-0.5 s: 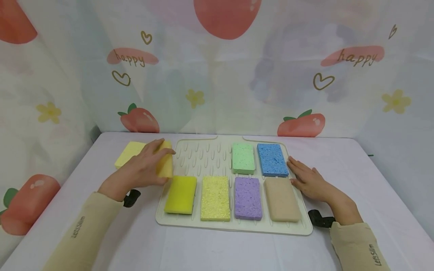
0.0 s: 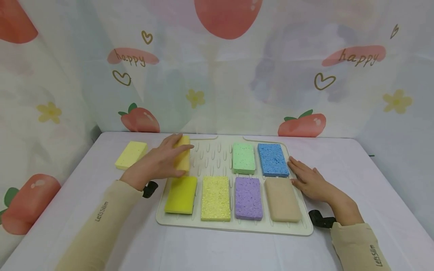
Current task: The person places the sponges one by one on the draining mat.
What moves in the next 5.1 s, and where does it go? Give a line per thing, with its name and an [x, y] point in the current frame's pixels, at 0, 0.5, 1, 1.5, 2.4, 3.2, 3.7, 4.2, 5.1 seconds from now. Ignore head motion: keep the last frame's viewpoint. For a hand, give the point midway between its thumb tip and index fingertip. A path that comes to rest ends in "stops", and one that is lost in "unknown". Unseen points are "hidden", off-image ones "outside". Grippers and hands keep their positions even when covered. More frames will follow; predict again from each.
orange-yellow sponge: [182, 154] [194, 153] [206, 154] [216, 154] stops
left hand: [198, 160] [209, 158] [221, 160] [231, 160] [233, 160] [221, 149] [202, 153] [170, 148] [150, 152]

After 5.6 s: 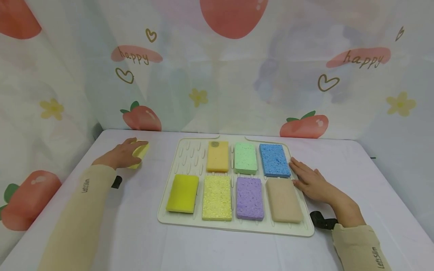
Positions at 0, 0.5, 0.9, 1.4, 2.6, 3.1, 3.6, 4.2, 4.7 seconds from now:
pale yellow sponge: [134, 154] [135, 154] [139, 153] [143, 154] [165, 150] [173, 151] [185, 152] [194, 155] hidden
left hand: [152, 151] [156, 153] [157, 151] [162, 152] [179, 155] [187, 153] [197, 152] [207, 155] unknown

